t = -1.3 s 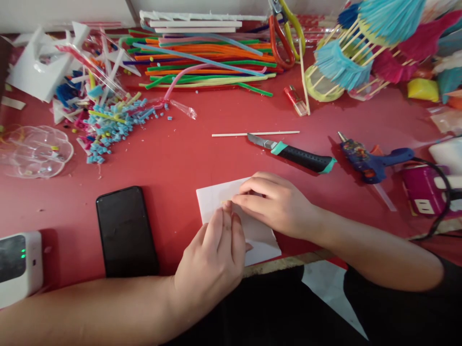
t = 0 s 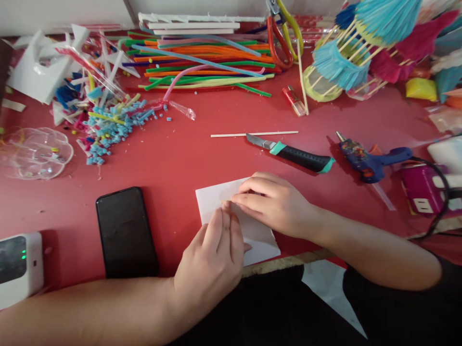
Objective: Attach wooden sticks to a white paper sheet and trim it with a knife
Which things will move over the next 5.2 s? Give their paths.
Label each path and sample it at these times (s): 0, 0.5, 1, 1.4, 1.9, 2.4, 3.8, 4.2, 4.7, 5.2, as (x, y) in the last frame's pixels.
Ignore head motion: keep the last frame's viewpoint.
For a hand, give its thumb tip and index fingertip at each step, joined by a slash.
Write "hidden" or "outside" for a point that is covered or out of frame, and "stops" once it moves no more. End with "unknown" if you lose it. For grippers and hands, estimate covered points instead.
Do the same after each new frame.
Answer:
black and teal utility knife: (291, 154) (291, 154) (288, 153) (278, 174) (278, 179) (279, 185) (275, 187) (281, 184) (285, 183) (291, 183)
left hand: (245, 241)/(234, 214) (249, 242)/(235, 214) (248, 243)/(233, 216) (248, 244)/(233, 216) (248, 242)/(233, 216) (248, 241)/(233, 217) (232, 238)/(232, 217) (234, 236)/(232, 216) (235, 237)/(232, 215) (239, 237)/(232, 215)
right hand: (240, 200)/(237, 208) (243, 199)/(230, 196) (277, 166)/(271, 145) (283, 178)/(259, 162) unknown

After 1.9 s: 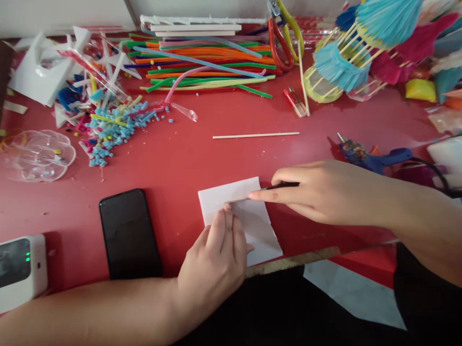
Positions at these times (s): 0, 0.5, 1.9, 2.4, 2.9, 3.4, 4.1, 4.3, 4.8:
black and teal utility knife: (281, 181) (281, 186) (277, 189) (282, 186) (287, 185) (293, 184) (320, 158) (301, 157) (304, 162)
left hand: (251, 243)/(235, 217) (251, 242)/(235, 218) (235, 239)/(235, 218) (237, 237)/(235, 217) (237, 238)/(235, 216) (242, 238)/(234, 216) (246, 241)/(235, 216) (249, 243)/(237, 218) (220, 206)/(214, 177)

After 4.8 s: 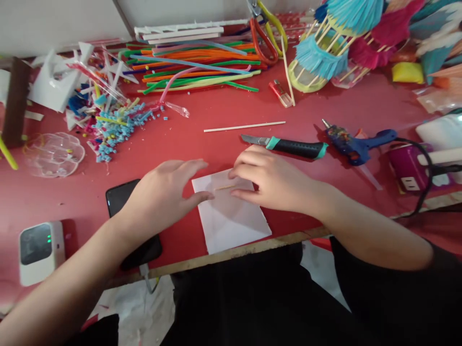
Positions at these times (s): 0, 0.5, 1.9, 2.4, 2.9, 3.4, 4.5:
white paper sheet: (230, 209) (232, 209) (217, 178) (225, 144) (217, 165) (218, 151) (217, 142)
short wooden stick: (225, 187) (238, 171) hidden hidden hidden hidden hidden
left hand: (210, 191)/(205, 165) (219, 206)/(207, 172) unknown
right hand: (231, 193)/(231, 183) (242, 168)/(240, 177) (234, 169)/(240, 167) (251, 147)/(255, 152) (260, 141)/(256, 147) (255, 145)/(257, 145) (259, 140)/(261, 142)

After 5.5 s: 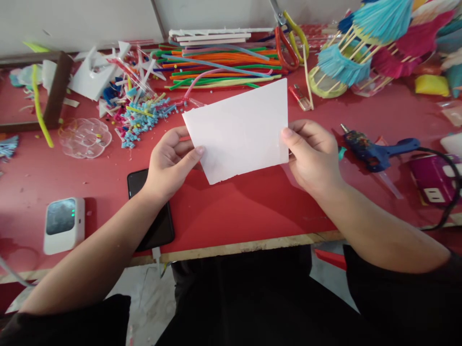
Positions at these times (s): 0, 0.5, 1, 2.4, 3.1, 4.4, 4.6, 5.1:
white paper sheet: (240, 134) (245, 161) (236, 175) (236, 164) (232, 157) (232, 151) (230, 155) (236, 162)
left hand: (204, 149)/(199, 133) (188, 134)/(203, 138) (219, 169)/(220, 158) (211, 153)/(210, 141) (211, 154)/(205, 136) (209, 156)/(204, 143) (207, 154)/(206, 139) (212, 158)/(217, 146)
right hand: (282, 134)/(282, 137) (276, 142)/(275, 147) (279, 138)/(268, 134) (262, 153)/(263, 149) (264, 153)/(266, 150) (271, 150)/(262, 144) (269, 154)/(262, 146) (265, 158)/(262, 155)

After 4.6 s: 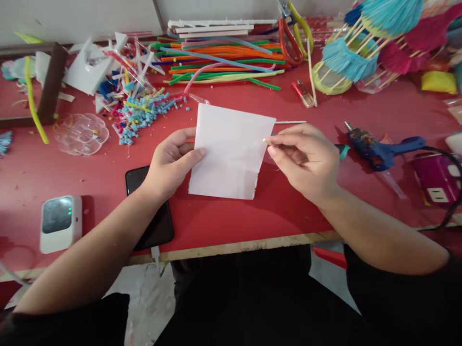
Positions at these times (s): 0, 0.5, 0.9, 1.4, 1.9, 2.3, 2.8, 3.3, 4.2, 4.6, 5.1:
white paper sheet: (231, 153) (236, 160) (229, 170) (234, 140) (236, 184) (245, 192) stops
short wooden stick: (269, 141) (262, 147) (259, 150) (274, 138) (250, 159) (251, 162) (241, 179) (239, 175) stops
left hand: (207, 151)/(207, 135) (212, 156)/(217, 143) (213, 155)/(219, 143) (192, 133)/(194, 119) (215, 180)/(215, 141) (227, 198)/(221, 185) (238, 213)/(245, 201) (242, 212)/(249, 191) (246, 212)/(241, 196) stops
right hand: (271, 151)/(265, 143) (267, 156)/(264, 153) (265, 156)/(260, 155) (273, 147)/(275, 146) (261, 159)/(253, 159) (259, 160)/(250, 162) (251, 176)/(247, 182) (250, 173)/(244, 181) stops

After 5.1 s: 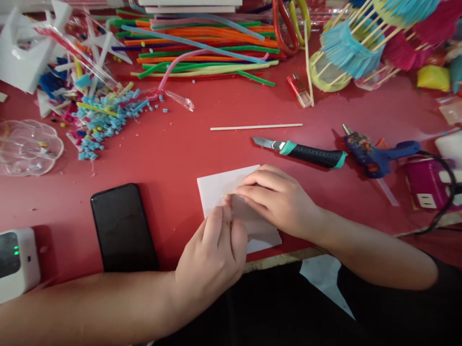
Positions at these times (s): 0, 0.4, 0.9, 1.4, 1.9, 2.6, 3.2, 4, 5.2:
black and teal utility knife: (301, 152) (301, 152) (298, 157) (285, 178) (263, 188) (279, 175) (274, 180) (272, 183) (280, 181)
left hand: (239, 233)/(234, 216) (237, 233)/(232, 219) (242, 232)/(229, 228) (238, 233)/(230, 221) (236, 233)/(231, 217) (238, 233)/(231, 219) (238, 233)/(230, 220) (234, 230)/(229, 224) (236, 229)/(228, 226)
right hand: (246, 192)/(239, 203) (254, 183)/(248, 182) (294, 163)/(284, 147) (267, 185)/(258, 175) (244, 193)/(248, 193) (276, 183)/(247, 187) (268, 190)/(243, 191) (275, 190)/(249, 194) (288, 189)/(257, 192)

